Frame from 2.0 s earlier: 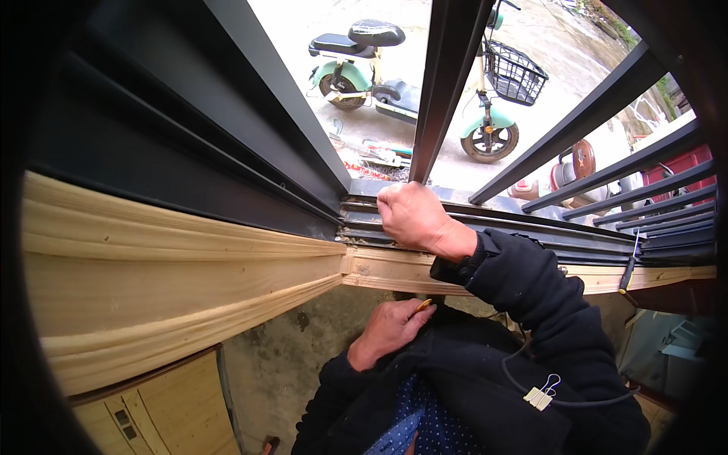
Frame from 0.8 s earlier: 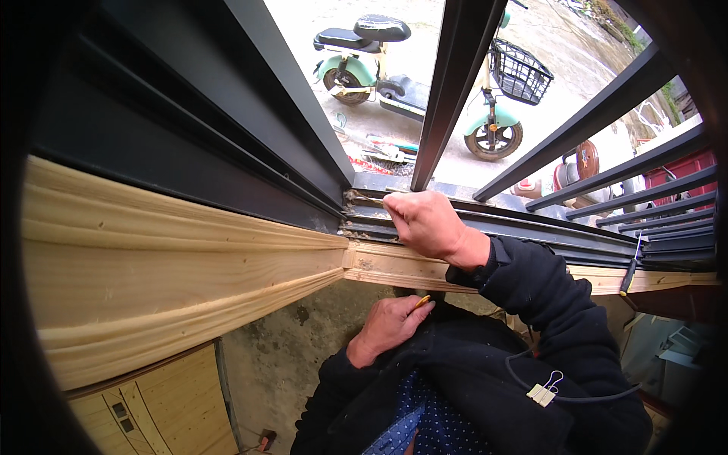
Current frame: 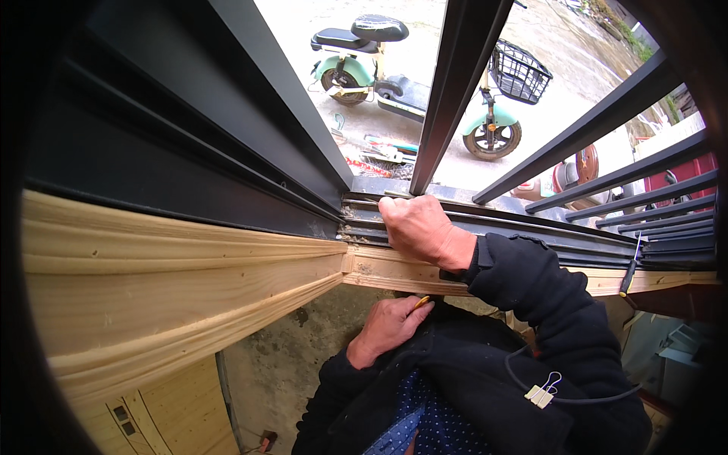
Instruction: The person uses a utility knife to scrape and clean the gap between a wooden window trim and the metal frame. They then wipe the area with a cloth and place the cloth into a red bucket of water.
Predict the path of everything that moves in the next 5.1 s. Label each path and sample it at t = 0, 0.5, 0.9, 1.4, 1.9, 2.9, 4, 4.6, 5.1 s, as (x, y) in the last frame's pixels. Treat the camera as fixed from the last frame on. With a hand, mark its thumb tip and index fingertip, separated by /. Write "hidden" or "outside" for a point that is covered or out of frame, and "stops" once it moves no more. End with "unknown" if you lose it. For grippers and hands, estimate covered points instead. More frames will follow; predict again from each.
thin flat scraping stick: (367, 202) (373, 207) (382, 203) (367, 202) (362, 206) (372, 201) (408, 223) (367, 212) (367, 219)
right hand: (392, 220)/(394, 218) (402, 224)/(405, 225) (404, 224)/(406, 224) (391, 221)/(394, 221) (382, 228)/(384, 227) (389, 218)/(395, 218) (437, 225)/(441, 234) (385, 216)/(390, 222) (385, 219)/(387, 225)

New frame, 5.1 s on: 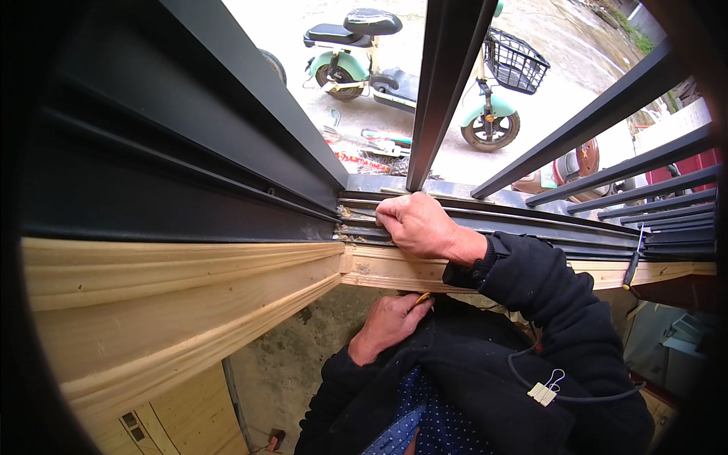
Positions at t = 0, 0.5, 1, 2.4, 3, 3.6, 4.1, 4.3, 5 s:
thin flat scraping stick: (364, 217) (367, 215) (378, 238) (360, 205) (362, 217) (365, 217) (376, 277) (378, 246) (360, 218)
yellow utility knife: (422, 298) (423, 300) (432, 303) (432, 309) (432, 308) (430, 306) (436, 307) (438, 308) (431, 306)
left hand: (428, 304)/(425, 300) (430, 306)/(424, 307) (436, 310)/(431, 310) (439, 314)/(432, 315) (437, 312)/(431, 315) (436, 309)/(428, 313) (445, 309)/(440, 309) (444, 312)/(438, 312) (437, 309)/(433, 307)
right hand: (383, 217)/(385, 223) (388, 215)/(387, 222) (403, 247)/(403, 251) (388, 221)/(390, 218) (383, 218)/(382, 225) (387, 217)/(384, 226) (400, 270)/(402, 272) (401, 252)/(408, 258) (384, 234)/(388, 232)

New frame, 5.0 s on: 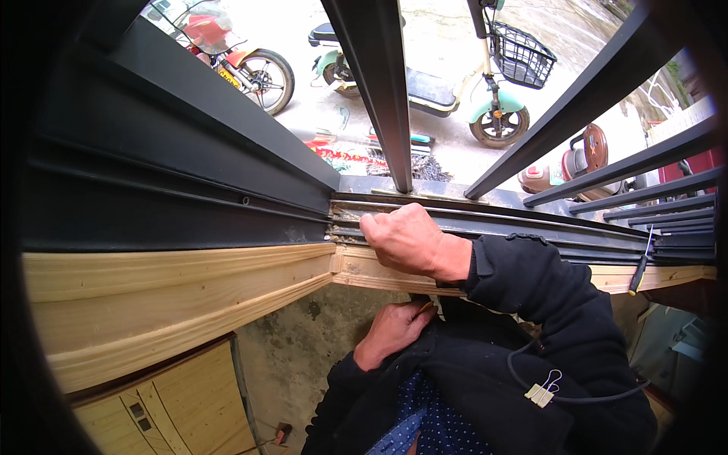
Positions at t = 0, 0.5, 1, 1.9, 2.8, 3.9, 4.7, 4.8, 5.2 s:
thin flat scraping stick: (353, 218) (349, 219) (351, 216) (357, 215) (370, 215) (371, 265) (359, 227) (355, 232) (353, 230)
right hand: (377, 234)/(380, 232) (371, 239)/(377, 238) (370, 225)/(380, 228) (379, 216)/(378, 228) (390, 224)/(397, 228) (397, 270)/(401, 273) (378, 240)/(385, 241) (375, 244)/(384, 246) (377, 249)/(382, 249)

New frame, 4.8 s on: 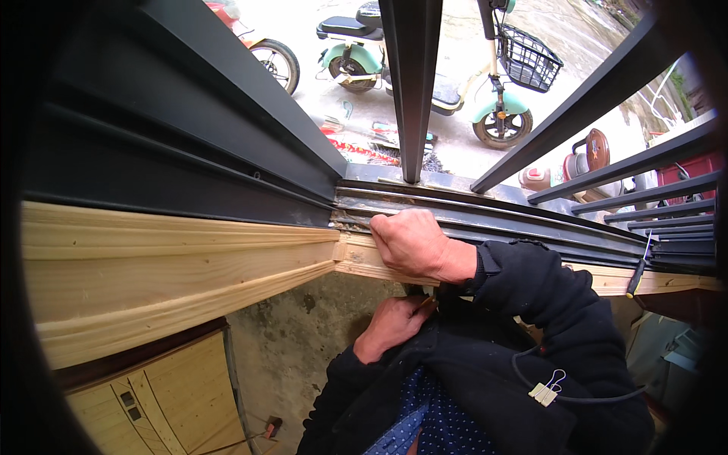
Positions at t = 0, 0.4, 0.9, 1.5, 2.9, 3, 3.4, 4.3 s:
thin flat scraping stick: (359, 222) (357, 219) (353, 223) (355, 221) (456, 245) (462, 244) (443, 222) (472, 279)
left hand: (432, 306)/(430, 302) (429, 305)/(428, 301) (426, 306)/(426, 298) (428, 306)/(424, 301) (445, 305)/(439, 309) (445, 305)/(440, 308) (440, 299)/(439, 297) (449, 309)/(446, 306)
right hand: (380, 234)/(388, 237) (381, 240)/(386, 239) (377, 238)/(382, 240) (375, 226)/(377, 229) (483, 251)/(478, 254) (490, 249)/(484, 252) (460, 254)/(451, 251) (474, 252)/(471, 255)

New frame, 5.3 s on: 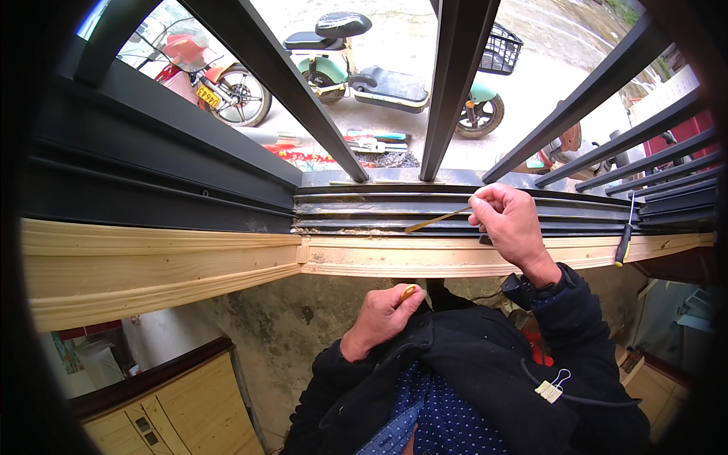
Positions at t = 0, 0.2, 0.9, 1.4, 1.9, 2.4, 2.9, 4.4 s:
thin flat scraping stick: (439, 218) (432, 224) (400, 233) (377, 232) (347, 233) (331, 231) stops
yellow utility knife: (408, 292) (410, 291) (404, 290) (398, 288) (393, 289) (387, 290) (386, 288) (389, 294)
left hand: (420, 295)/(419, 293) (420, 294)/(419, 292) (414, 293)/(413, 290) (408, 292)/(406, 290) (402, 293)/(400, 291) (396, 293)/(395, 290) stops
right hand: (474, 200)/(469, 206) (467, 213)/(465, 217) (434, 226)/(433, 230) (408, 229)/(409, 232) (378, 230)/(379, 233) (359, 228)/(361, 231) stops

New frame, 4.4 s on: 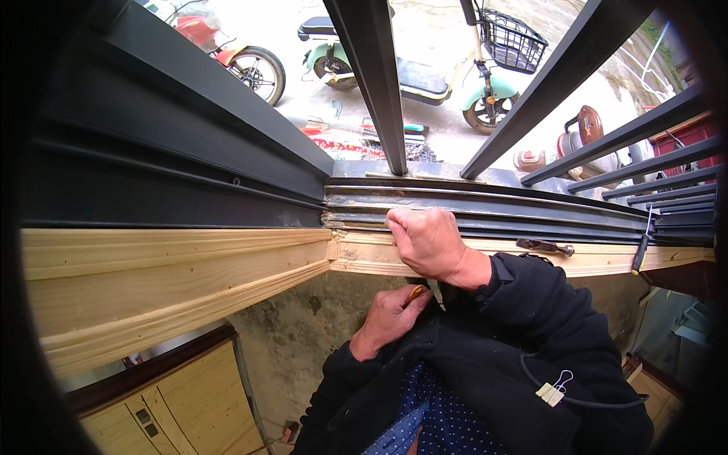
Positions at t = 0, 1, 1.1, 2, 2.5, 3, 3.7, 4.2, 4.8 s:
thin flat scraping stick: (364, 225) (353, 224) (353, 224) (348, 228) (346, 228) (348, 223) (366, 228) (400, 228) (383, 225)
yellow utility knife: (419, 292) (420, 289) (420, 289) (419, 288) (419, 286) (417, 287) (420, 287) (333, 265) (353, 238)
left hand: (427, 295)/(425, 293) (428, 291)/(425, 294) (428, 291)/(424, 294) (428, 292)/(426, 286) (427, 290)/(424, 287) (424, 290)/(421, 291) (426, 290)/(424, 290) (349, 260)/(347, 245) (360, 238)/(347, 222)
right hand: (393, 222)/(395, 224) (387, 233)/(384, 228) (387, 233)/(384, 229) (380, 242)/(381, 238) (369, 241)/(377, 240) (364, 226)/(367, 225) (390, 229)/(389, 227) (424, 224)/(423, 222) (404, 221)/(405, 224)

